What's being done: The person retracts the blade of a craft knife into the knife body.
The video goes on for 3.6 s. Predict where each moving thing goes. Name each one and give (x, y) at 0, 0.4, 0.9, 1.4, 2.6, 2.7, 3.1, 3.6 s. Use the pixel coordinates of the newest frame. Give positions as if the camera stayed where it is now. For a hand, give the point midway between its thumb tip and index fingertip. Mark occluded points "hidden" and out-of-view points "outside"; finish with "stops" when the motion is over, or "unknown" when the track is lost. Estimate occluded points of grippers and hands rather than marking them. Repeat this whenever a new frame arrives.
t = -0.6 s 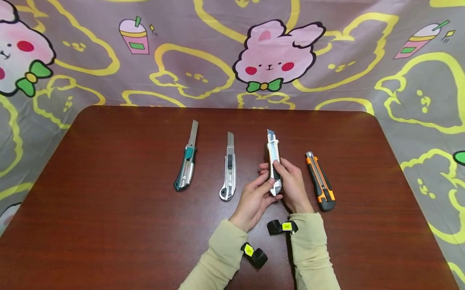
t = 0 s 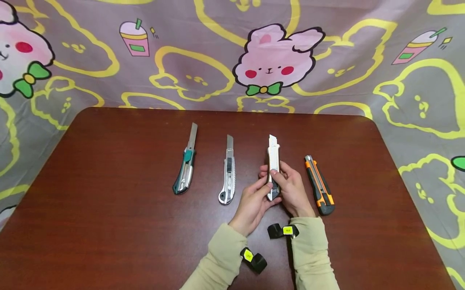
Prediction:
right hand: (268, 166) (268, 167) (267, 168) (267, 169) (281, 161) stops

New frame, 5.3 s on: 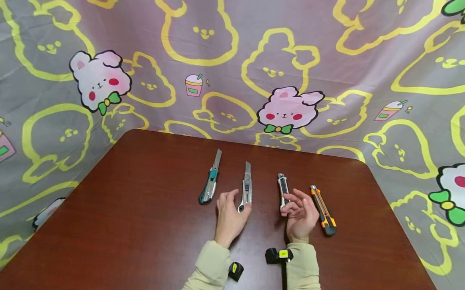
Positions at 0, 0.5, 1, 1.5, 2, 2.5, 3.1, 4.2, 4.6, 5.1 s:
silver craft knife with black slider: (246, 192) (249, 192) (248, 184) (253, 188) (253, 192) stops
left hand: (244, 197) (249, 201) (250, 193) (252, 195) (255, 197) (257, 198) (258, 200) (256, 199) stops
right hand: (299, 195) (261, 184) (253, 180) stops

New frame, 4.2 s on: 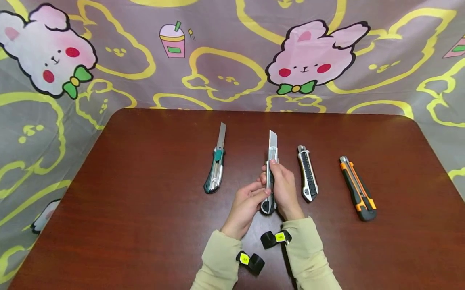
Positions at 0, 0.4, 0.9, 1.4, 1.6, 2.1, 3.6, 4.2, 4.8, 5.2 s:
left hand: (272, 188) (270, 187) (269, 184) (268, 183) (269, 183) (269, 183) (266, 178) stops

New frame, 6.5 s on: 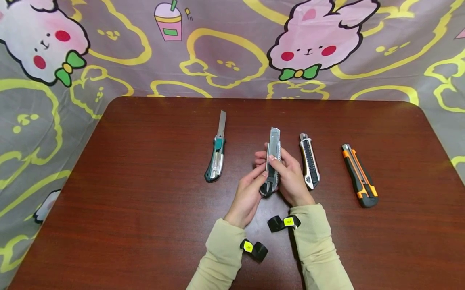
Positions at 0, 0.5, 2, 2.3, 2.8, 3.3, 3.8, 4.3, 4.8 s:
right hand: (267, 150) (267, 153) (272, 161) (272, 161) stops

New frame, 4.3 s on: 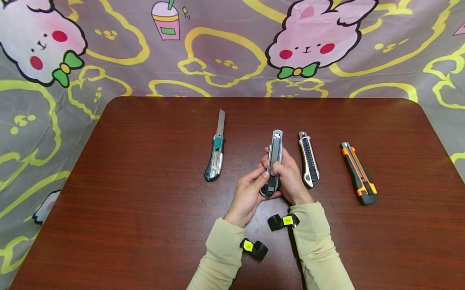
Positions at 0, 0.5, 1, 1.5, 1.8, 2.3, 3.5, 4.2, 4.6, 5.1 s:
silver craft knife with black slider: (274, 164) (274, 163) (266, 157) (265, 158) (267, 154) (264, 157) stops
left hand: (271, 169) (270, 168) (260, 163) (259, 164) (260, 166) (260, 166) (260, 169) (260, 169) (260, 168) (224, 162)
right hand: (269, 161) (268, 161) (266, 155) (266, 155) (268, 152) (267, 153) (270, 154) stops

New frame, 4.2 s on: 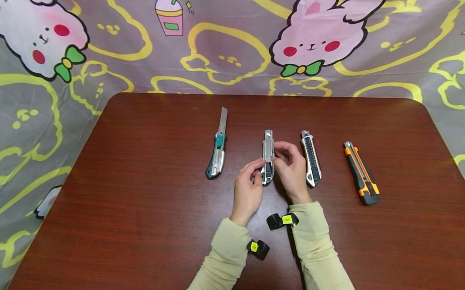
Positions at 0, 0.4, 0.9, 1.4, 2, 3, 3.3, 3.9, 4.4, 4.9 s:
teal and silver craft knife: (218, 151) (218, 151) (218, 151) (220, 150) (226, 155) (234, 151) (250, 150) (277, 157) (285, 158) (289, 162)
left hand: (262, 167) (262, 166) (226, 160) (222, 159) (228, 162) (236, 158) (253, 158) (271, 166) (277, 172) (282, 177)
right hand: (274, 151) (275, 151) (275, 151) (275, 151) (275, 151) (275, 151) (282, 146) (279, 147) (287, 144) (295, 143)

